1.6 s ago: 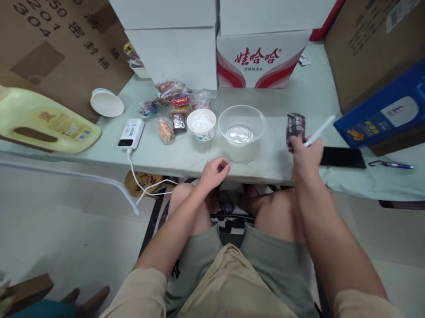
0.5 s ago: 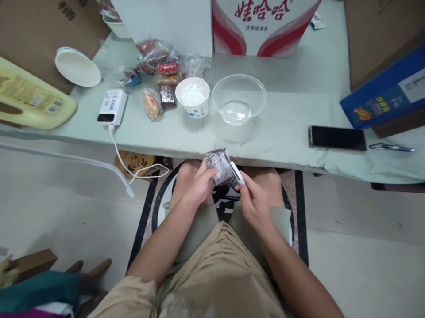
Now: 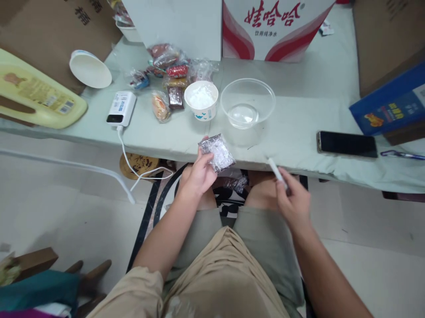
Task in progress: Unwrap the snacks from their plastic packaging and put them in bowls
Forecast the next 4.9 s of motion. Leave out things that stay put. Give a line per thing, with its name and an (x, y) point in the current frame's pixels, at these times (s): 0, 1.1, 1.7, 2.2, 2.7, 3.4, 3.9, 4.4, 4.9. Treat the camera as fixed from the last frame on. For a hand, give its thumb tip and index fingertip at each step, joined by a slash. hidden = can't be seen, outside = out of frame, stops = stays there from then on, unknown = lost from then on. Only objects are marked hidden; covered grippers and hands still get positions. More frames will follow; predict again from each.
white utility knife: (277, 172) (289, 135) stops
dark brown snack packets: (217, 153) (238, 145) (237, 145) (239, 144) (239, 146) (229, 152) (272, 170) (251, 86) (235, 110)
clear plastic wrap: (216, 151) (239, 145) (237, 144) (236, 144) (243, 146) (231, 160) (236, 175) (222, 170) (224, 166)
left hand: (216, 154)/(210, 137) (217, 131)/(210, 132) (240, 157)/(234, 164) (244, 157)/(238, 162) (242, 151)/(235, 166) (230, 166)/(230, 178) (215, 164)/(219, 169) (199, 167)/(205, 168) (204, 167)/(208, 169)
right hand: (275, 181)/(271, 168) (272, 146)/(270, 140) (249, 155)/(248, 160) (259, 143)/(257, 147) (271, 131)/(274, 128) (231, 153)/(230, 153) (268, 177)/(266, 174) (246, 103)/(254, 91) (237, 114)/(240, 109)

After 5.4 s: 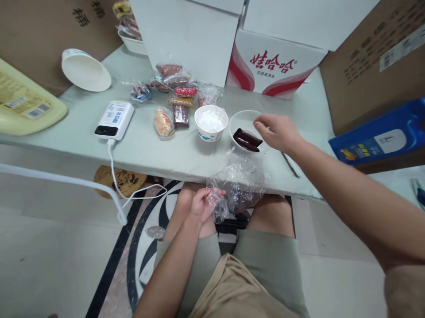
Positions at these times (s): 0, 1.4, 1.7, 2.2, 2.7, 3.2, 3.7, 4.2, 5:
clear plastic wrap: (238, 187) (255, 193) (254, 195) (265, 231) (240, 236) (244, 215) (248, 227) (250, 241) (238, 218)
left hand: (211, 189)/(214, 191) (222, 195)/(218, 192) (222, 209)/(212, 184) (232, 233)/(223, 232) (245, 205)/(235, 206) (240, 224)/(236, 217) (234, 245)/(233, 214) (238, 229)/(234, 226) (231, 217)/(226, 206)
right hand: (257, 129)/(255, 134) (287, 198)/(289, 188) (283, 213)/(293, 192) (300, 231)/(300, 236) (257, 231)/(251, 203) (259, 219)/(263, 227) (256, 246)/(259, 218) (265, 223)/(259, 210) (249, 220)/(243, 211)

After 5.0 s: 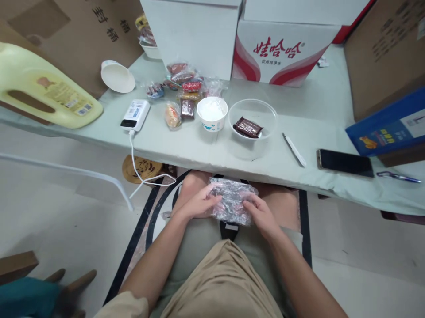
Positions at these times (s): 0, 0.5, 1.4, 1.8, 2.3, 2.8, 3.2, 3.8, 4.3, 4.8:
clear plastic wrap: (232, 201) (233, 206) (236, 196) (233, 200) (214, 112) hidden hidden hidden hidden hidden
yellow and orange snack packets: (172, 116) (172, 116) (172, 116) (172, 116) (172, 116) (172, 116) (172, 116) (154, 113) (217, 171) (221, 178)
clear plastic wrap: (172, 114) (172, 114) (172, 114) (172, 114) (172, 114) (172, 114) (172, 114) (156, 110) (217, 171) (221, 178)
left hand: (223, 198)/(223, 191) (220, 202)/(216, 198) (233, 199)/(238, 191) (233, 202)/(229, 191) (213, 118)/(216, 114) (213, 120)/(215, 119) (210, 101)/(208, 105) (145, 109)/(151, 107) (211, 173)/(209, 167) (217, 177)/(218, 168)
right hand: (241, 202)/(239, 196) (259, 205)/(254, 203) (248, 199)/(250, 195) (239, 201)/(243, 198) (268, 212)/(265, 215) (267, 211)/(264, 214) (267, 211)/(265, 214) (266, 212)/(265, 216) (272, 208)/(270, 210) (292, 155)/(294, 152)

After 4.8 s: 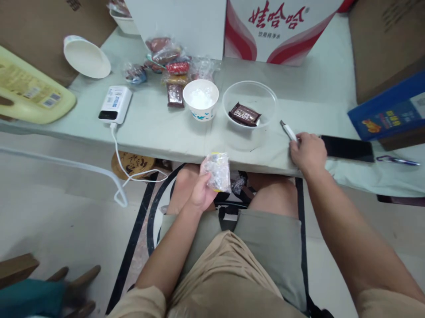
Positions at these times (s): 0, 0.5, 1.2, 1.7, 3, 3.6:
white utility knife: (290, 133) (244, 187) (254, 204) (300, 130) stops
yellow and orange snack packets: (218, 172) (232, 176) (220, 170) (233, 162) (237, 147) (238, 145)
clear plastic wrap: (218, 172) (232, 176) (220, 170) (233, 162) (237, 147) (235, 143)
left hand: (213, 172)/(214, 161) (236, 181)/(225, 169) (215, 167)/(209, 163) (229, 158)/(219, 155) (218, 139)/(211, 123) (240, 154)/(236, 164)
right hand: (292, 143)/(293, 140) (246, 200)/(239, 197) (258, 211)/(251, 206) (268, 158)/(271, 139) (267, 148)/(263, 147) (255, 154)/(255, 142)

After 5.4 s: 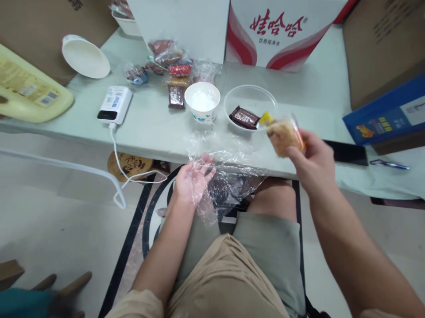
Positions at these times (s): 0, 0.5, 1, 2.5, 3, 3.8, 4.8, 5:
yellow and orange snack packets: (284, 135) (244, 115) (248, 115) stops
clear plastic wrap: (220, 177) (232, 173) (223, 178) (238, 196) (237, 199) (215, 207) (235, 198) (240, 214)
left hand: (194, 161)/(199, 162) (198, 165)/(202, 172) (204, 175)/(200, 165) (198, 205)/(193, 209) (205, 173)/(200, 178) (209, 174)/(214, 167) (222, 209)/(227, 204) (229, 214)/(229, 216)
right hand: (281, 147)/(279, 132) (255, 119)/(251, 110) (246, 180)/(247, 167) (279, 208)/(279, 210) (274, 203)/(278, 193) (229, 213)/(228, 203) (250, 213)/(246, 213) (252, 209)/(247, 208)

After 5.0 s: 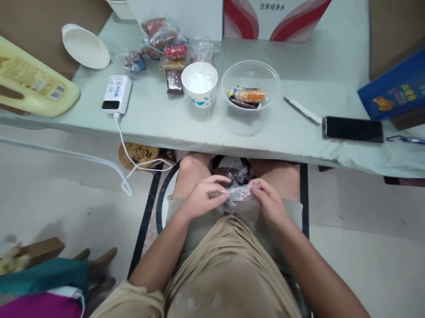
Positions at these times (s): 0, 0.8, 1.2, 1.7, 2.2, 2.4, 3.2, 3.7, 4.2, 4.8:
clear plastic wrap: (239, 193) (234, 187) (232, 184) (234, 187) (247, 170) (246, 171) (233, 180) (182, 81) hidden hidden
white paper bowl with teal print: (199, 84) (199, 84) (199, 84) (199, 84) (199, 84) (199, 84) (199, 84) (199, 84) (198, 84) (209, 102)
left hand: (228, 193)/(229, 195) (224, 179)/(220, 171) (223, 175)/(221, 174) (219, 186)/(222, 178) (232, 172)/(230, 171) (248, 183)/(239, 162) (238, 181)/(237, 180) (190, 93)/(189, 82) (204, 105)/(200, 100) (199, 123)/(204, 122)
right hand: (251, 188)/(247, 188) (244, 182)/(250, 168) (245, 182)/(244, 180) (245, 187)/(250, 174) (255, 178)/(258, 179) (251, 183)/(251, 183) (244, 186)/(236, 188) (260, 194)/(254, 187) (262, 192)/(257, 190) (260, 176)/(255, 172)

